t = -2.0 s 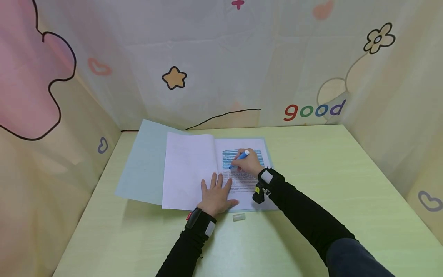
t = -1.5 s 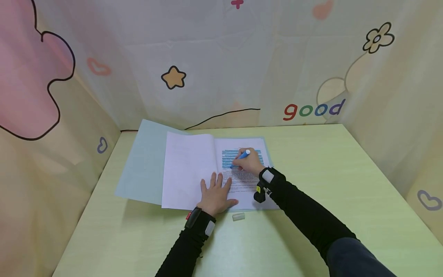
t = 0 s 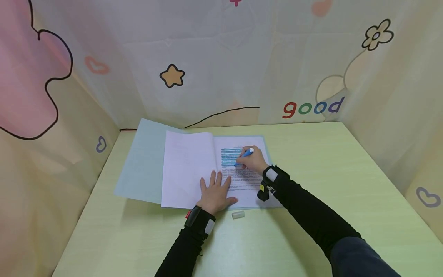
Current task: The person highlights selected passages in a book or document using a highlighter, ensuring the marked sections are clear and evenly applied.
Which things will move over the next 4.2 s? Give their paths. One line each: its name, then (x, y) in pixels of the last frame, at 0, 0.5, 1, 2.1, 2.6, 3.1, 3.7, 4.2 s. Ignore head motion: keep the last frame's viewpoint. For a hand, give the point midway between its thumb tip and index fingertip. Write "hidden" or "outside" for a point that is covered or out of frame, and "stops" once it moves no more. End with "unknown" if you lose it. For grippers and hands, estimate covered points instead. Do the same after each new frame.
blue highlighter: (246, 155) (247, 155) (249, 155) (251, 155) (253, 154) (254, 154) (256, 154) (258, 154)
right hand: (241, 159) (242, 159) (244, 159) (247, 159) (248, 159) (249, 159) (250, 158) (252, 158)

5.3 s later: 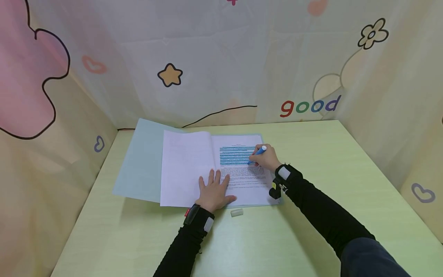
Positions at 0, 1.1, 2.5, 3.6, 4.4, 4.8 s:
blue highlighter: (259, 153) (262, 153) (266, 153) (271, 153) (279, 148) (282, 148)
right hand: (253, 157) (256, 157) (261, 157) (265, 156) (272, 149) (273, 148)

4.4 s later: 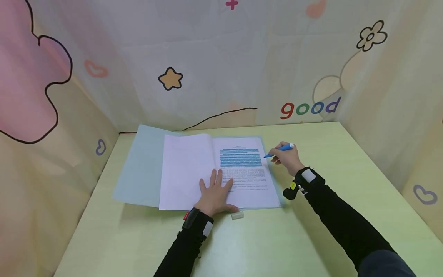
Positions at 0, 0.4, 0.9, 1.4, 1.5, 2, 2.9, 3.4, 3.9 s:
blue highlighter: (280, 150) (282, 150) (288, 146) (283, 147) (278, 149) (260, 151) (251, 152) (238, 157) (237, 158)
white printed page with blue highlights: (243, 172) (243, 172) (238, 165) (204, 158) (196, 165) (206, 160) (189, 170) stops
left hand: (238, 191) (240, 192) (237, 187) (206, 185) (202, 179) (205, 164) (228, 182) stops
right hand: (272, 151) (273, 150) (279, 144) (274, 145) (269, 147) (253, 151) (244, 151) (232, 156) (231, 158)

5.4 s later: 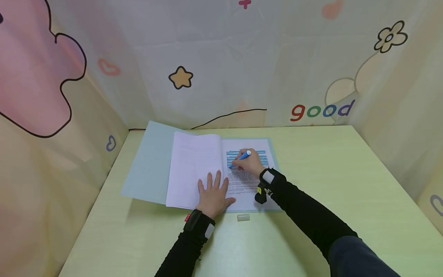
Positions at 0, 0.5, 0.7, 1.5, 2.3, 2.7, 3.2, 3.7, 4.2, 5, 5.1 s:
blue highlighter: (243, 158) (244, 158) (245, 158) (247, 157) (250, 157) (251, 156) (252, 157) (253, 156) (255, 156) stops
right hand: (237, 161) (239, 161) (239, 162) (242, 161) (244, 161) (246, 161) (247, 161) (248, 161) stops

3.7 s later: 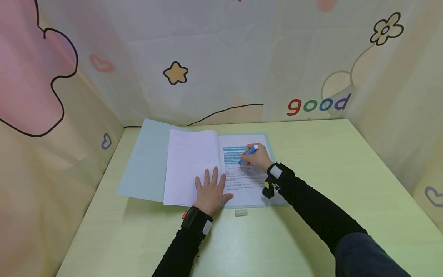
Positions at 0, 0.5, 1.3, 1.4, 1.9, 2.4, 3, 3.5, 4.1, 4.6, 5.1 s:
blue highlighter: (250, 152) (252, 152) (254, 152) (254, 152) (256, 152) (257, 151) (259, 151) (260, 151) stops
right hand: (245, 157) (247, 156) (249, 156) (249, 156) (251, 156) (252, 156) (253, 156) (255, 155) stops

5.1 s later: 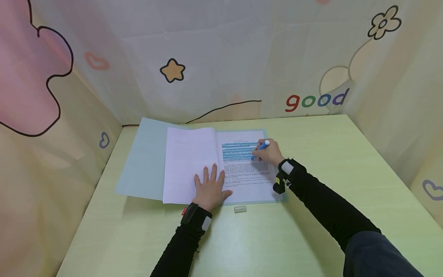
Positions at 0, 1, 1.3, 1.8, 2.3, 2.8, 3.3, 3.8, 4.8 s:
blue highlighter: (262, 148) (263, 147) (264, 148) (265, 148) (266, 148) (267, 147) (268, 148) stops

